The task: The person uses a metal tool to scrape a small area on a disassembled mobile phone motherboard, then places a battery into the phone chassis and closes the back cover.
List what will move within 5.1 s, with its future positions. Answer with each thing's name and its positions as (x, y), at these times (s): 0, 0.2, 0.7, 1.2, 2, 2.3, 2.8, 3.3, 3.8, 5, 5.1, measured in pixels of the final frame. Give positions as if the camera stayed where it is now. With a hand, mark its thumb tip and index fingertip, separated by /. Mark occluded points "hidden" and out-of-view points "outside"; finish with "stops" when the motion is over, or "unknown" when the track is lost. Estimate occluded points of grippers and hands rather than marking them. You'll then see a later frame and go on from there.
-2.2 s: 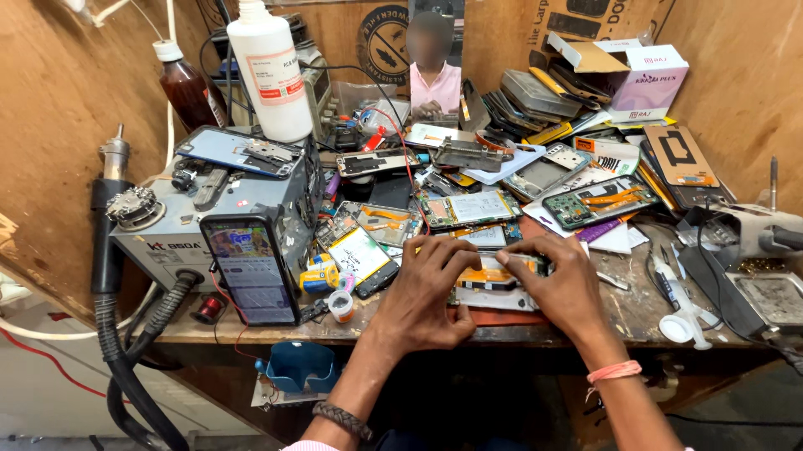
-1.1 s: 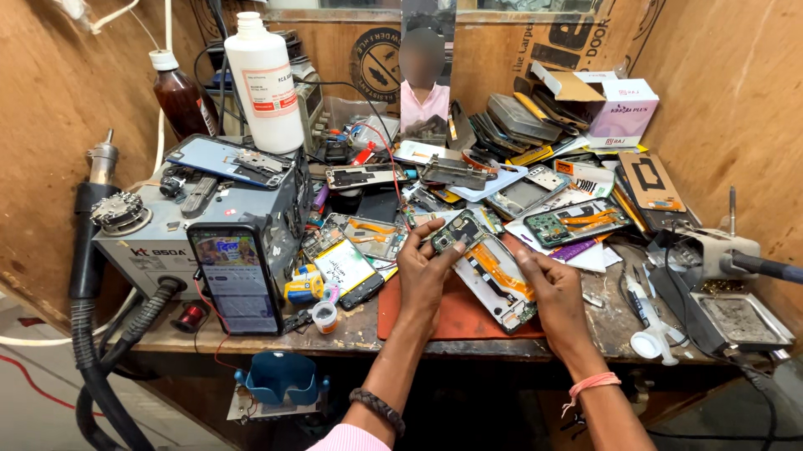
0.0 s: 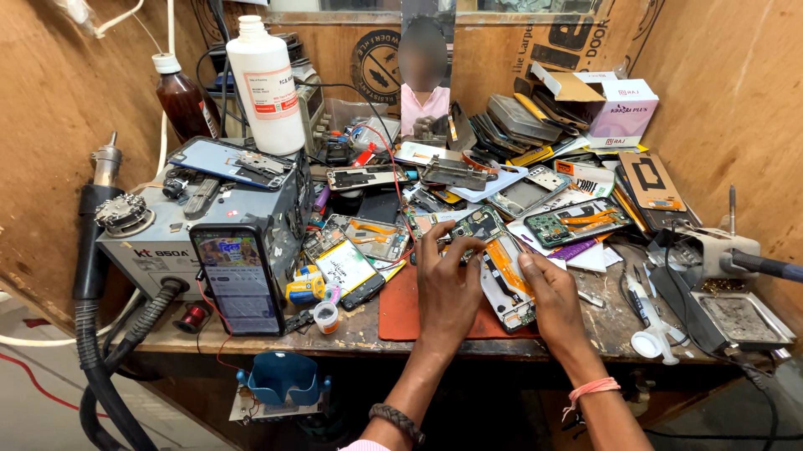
opened phone chassis with motherboard and orange flex cables: (494, 267) (494, 267) (495, 270) (497, 271) (494, 272) (496, 272) (494, 269) (490, 269) (486, 270) (484, 279) (484, 277)
left hand: (479, 256)/(479, 246) (479, 251)/(482, 239) (470, 255)/(480, 233) (472, 251)/(479, 235) (474, 249)/(478, 231) (478, 253)/(476, 230) (464, 242)/(451, 218) (480, 248)/(470, 230) (475, 246)/(468, 234) (478, 253)/(464, 234) (477, 253)/(462, 234)
right hand: (525, 257)/(503, 266) (524, 261)/(504, 266) (518, 259)/(501, 268) (517, 259)/(504, 272) (515, 259)/(502, 276) (519, 260)/(502, 272) (502, 275)/(498, 263) (501, 269)/(498, 251) (498, 271)/(496, 254) (494, 280)/(493, 278) (495, 278)/(493, 274)

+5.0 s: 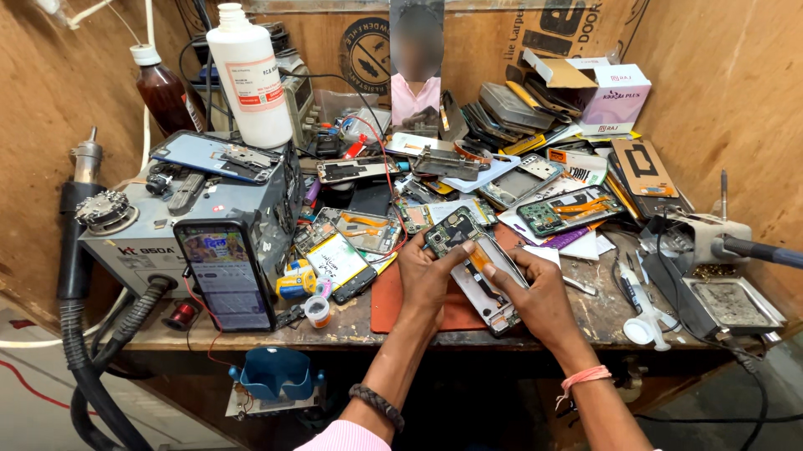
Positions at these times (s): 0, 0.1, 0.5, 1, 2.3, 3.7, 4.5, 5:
opened phone chassis with motherboard and orange flex cables: (477, 271) (477, 268) (490, 257) (504, 274) (483, 251) stops
left hand: (471, 245)/(457, 225) (470, 244)/(454, 225) (466, 242)/(449, 222) (488, 247)/(470, 220) (495, 251)/(490, 242) (492, 254)/(481, 233) (493, 247)/(471, 225) (497, 245)/(476, 225)
right hand: (487, 271)/(487, 269) (488, 269)/(486, 265) (500, 258)/(496, 248) (524, 237)/(503, 242) (507, 260)/(505, 247) stops

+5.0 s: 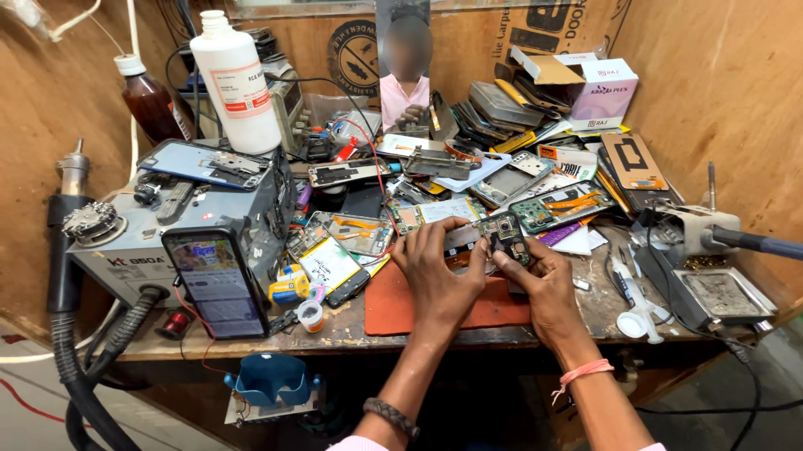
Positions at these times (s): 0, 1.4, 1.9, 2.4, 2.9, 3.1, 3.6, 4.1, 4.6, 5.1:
opened phone chassis with motherboard and orange flex cables: (469, 246) (454, 239) (457, 244) (435, 242) (443, 240) (444, 240) (447, 238) (456, 243) stops
silver-white phone battery: hidden (533, 253) (528, 258) (524, 262) (535, 250) (531, 246) (473, 234) (460, 232) (461, 239) (462, 243)
left hand: (483, 244)/(462, 224) (448, 215)/(444, 207) (450, 231)/(448, 218) (410, 221)/(417, 214) (427, 232)/(430, 218) (438, 244)/(430, 216) (446, 250)/(434, 215) (437, 238)/(443, 218) (442, 241)/(444, 210) (442, 242)/(444, 207)
right hand: (500, 260)/(496, 244) (492, 255)/(478, 256) (494, 260)/(494, 243) (498, 269)/(540, 241) (542, 242)/(545, 232) (551, 230)/(552, 223) (498, 221)/(499, 211) (475, 215)/(479, 202) (472, 225)/(477, 207) (472, 228)/(474, 215)

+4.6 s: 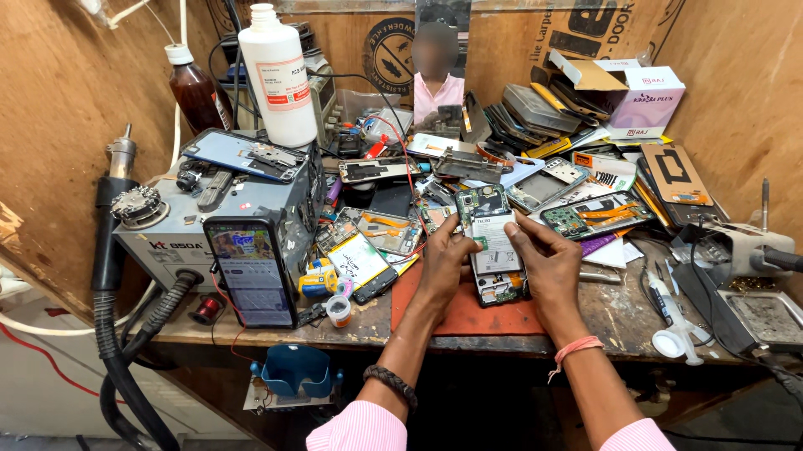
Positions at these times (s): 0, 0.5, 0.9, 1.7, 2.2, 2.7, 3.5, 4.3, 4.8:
left hand: (476, 244)/(479, 213) (476, 245)/(479, 210) (479, 226)/(484, 213) (473, 223)/(481, 212) (487, 234)/(486, 222) (456, 223)/(477, 223) stops
right hand: (508, 230)/(513, 212) (508, 233)/(510, 220) (510, 235)/(508, 223) (507, 242)/(509, 222) stops

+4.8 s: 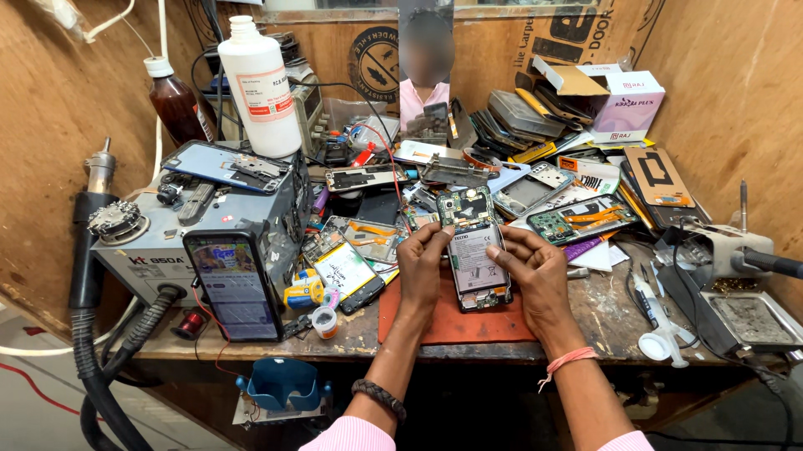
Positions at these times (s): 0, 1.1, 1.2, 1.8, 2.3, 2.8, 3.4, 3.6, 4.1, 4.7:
opened phone chassis with motherboard and orange flex cables: (474, 248) (474, 249) (474, 249) (517, 237) (509, 238) (496, 242) (515, 233) (514, 235) (503, 240) (503, 245)
silver-white phone battery: (476, 259) (475, 259) (475, 259) (515, 247) (510, 247) (497, 252) (513, 244) (512, 245) (503, 249) (504, 256)
left hand: (447, 229)/(460, 231) (444, 221)/(441, 229) (440, 222)/(438, 230) (479, 260)/(469, 265) (467, 283)/(459, 282) (461, 244)/(460, 242) (475, 265)/(479, 261) (466, 277)/(472, 277) (456, 233)/(460, 233) (486, 253)/(479, 235)
right hand: (491, 252)/(494, 229) (489, 255)/(492, 230) (490, 254)/(494, 231) (537, 239)/(543, 225) (529, 239)/(534, 223) (516, 241)/(517, 225) (535, 236)/(542, 222) (534, 237)/(539, 223) (524, 238)/(527, 223) (525, 231)/(519, 227)

